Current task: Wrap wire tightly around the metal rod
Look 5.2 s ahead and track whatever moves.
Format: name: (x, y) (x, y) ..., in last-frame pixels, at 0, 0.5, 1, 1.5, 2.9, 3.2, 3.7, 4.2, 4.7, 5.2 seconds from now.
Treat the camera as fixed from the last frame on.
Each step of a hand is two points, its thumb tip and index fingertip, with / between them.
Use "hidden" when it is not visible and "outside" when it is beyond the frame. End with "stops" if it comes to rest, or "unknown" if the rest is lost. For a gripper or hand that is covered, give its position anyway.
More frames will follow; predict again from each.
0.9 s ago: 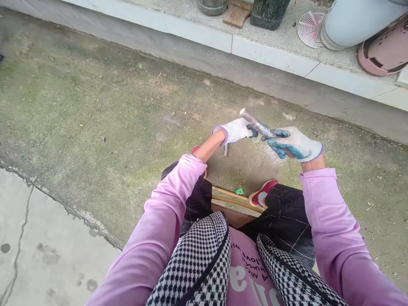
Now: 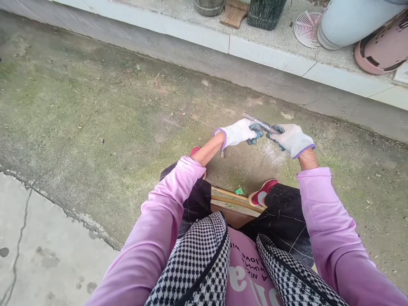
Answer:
thick metal rod: (266, 127) (260, 132) (257, 141) (267, 121) (279, 112) (278, 113) (283, 110) (253, 149) (268, 130) (273, 117)
thin silver wire: (265, 126) (260, 132) (256, 140) (265, 120) (277, 108) (276, 108) (281, 104) (252, 149) (264, 128) (271, 114)
left hand: (256, 138)/(262, 137) (247, 137)/(249, 138) (248, 136)/(249, 139) (254, 137)/(261, 140) (264, 125)/(264, 127) (264, 127)/(263, 128) (264, 132)/(266, 134) (250, 138)/(247, 140) (254, 138)/(263, 138) (256, 136)/(260, 135)
right hand: (268, 137)/(271, 138) (262, 148)/(261, 143) (262, 151)/(265, 151) (260, 133)/(268, 134) (271, 126)/(273, 125) (270, 127)/(274, 125) (274, 124)/(277, 123) (258, 161)/(262, 158) (268, 139)/(273, 140) (266, 132)/(272, 130)

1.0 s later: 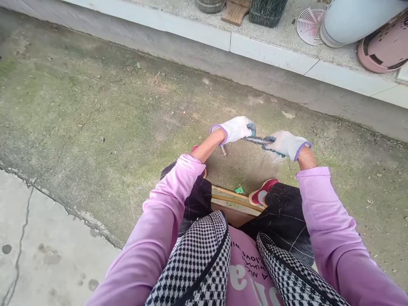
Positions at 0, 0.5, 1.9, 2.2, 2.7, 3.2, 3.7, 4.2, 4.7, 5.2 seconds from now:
thick metal rod: (258, 140) (268, 120) (280, 111) (279, 112) (284, 109) (254, 148) (268, 129) (274, 116) (256, 147) (268, 123)
thin silver wire: (256, 139) (266, 119) (278, 107) (277, 107) (283, 103) (253, 148) (265, 127) (273, 113) (254, 147) (265, 123)
left hand: (249, 135)/(249, 139) (254, 137)/(262, 139) (265, 124)/(265, 127) (265, 126)/(264, 127) (265, 131)/(266, 133) (251, 137)/(248, 139) (254, 138)/(264, 137) (257, 135)/(261, 135) (249, 140)/(248, 140) (263, 141)/(271, 135)
right hand: (263, 150)/(266, 151) (261, 133)/(269, 133) (272, 126)/(275, 124) (271, 126)/(275, 124) (275, 123)/(278, 122) (259, 160)/(263, 158) (269, 138)/(274, 140) (267, 131)/(273, 129) (263, 156)/(267, 155) (268, 134)/(272, 135)

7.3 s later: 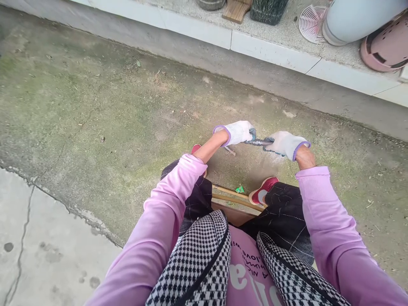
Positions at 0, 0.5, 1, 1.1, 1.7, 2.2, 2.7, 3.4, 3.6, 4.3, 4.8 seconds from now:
thick metal rod: (260, 142) (278, 110) (255, 148) (258, 142) (262, 156) (268, 172) (247, 183) (252, 172) (252, 171) (246, 172) (244, 157)
thin silver wire: (257, 142) (278, 108) (253, 148) (256, 142) (258, 157) (266, 168) (246, 182) (251, 173) (250, 173) (243, 168) (240, 154)
short thin stick: (229, 150) (227, 154) (230, 151) (231, 151) hidden hidden hidden hidden hidden hidden (243, 178)
left hand: (248, 140)/(248, 143) (254, 137)/(261, 138) (247, 133)/(248, 136) (248, 135)/(249, 139) (247, 158)/(247, 162) (245, 179)/(251, 179) unknown
right hand: (265, 148)/(268, 150) (270, 125)/(276, 123) (260, 157)/(264, 155) (265, 150)/(269, 152) (264, 165)/(265, 166) (263, 186)/(270, 177) (253, 198)/(252, 190) (251, 178)/(255, 181) (250, 178)/(257, 177) (242, 184)/(249, 184) (250, 172)/(251, 172)

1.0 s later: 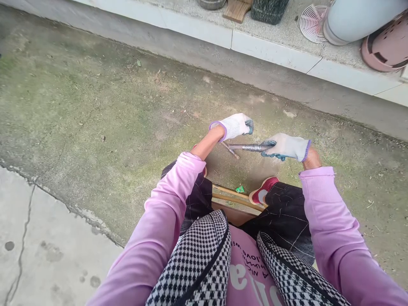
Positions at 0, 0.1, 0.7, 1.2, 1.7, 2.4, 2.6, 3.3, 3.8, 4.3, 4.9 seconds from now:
thick metal rod: (255, 148) (258, 142) (262, 156) (268, 172) (248, 183) (253, 172) (252, 171) (247, 172) (245, 157) (242, 181) (249, 171)
thin silver wire: (253, 148) (256, 142) (259, 157) (266, 168) (246, 182) (251, 173) (250, 173) (243, 168) (241, 154) (240, 176) (245, 172)
short thin stick: (230, 150) (231, 151) hidden hidden hidden hidden hidden hidden (243, 178) (237, 184) (237, 179)
left hand: (247, 133)/(248, 136) (248, 134)/(249, 139) (247, 158)/(247, 161) (245, 179)/(251, 179) unknown
right hand: (261, 157)/(264, 155) (266, 150)/(269, 152) (264, 165)/(265, 166) (263, 186)/(270, 177) (253, 198)/(253, 190) (251, 178)/(255, 181) (250, 178)/(257, 177) (242, 184)/(249, 183) (250, 172)/(251, 172) (255, 200)/(256, 192) (253, 179)/(257, 180)

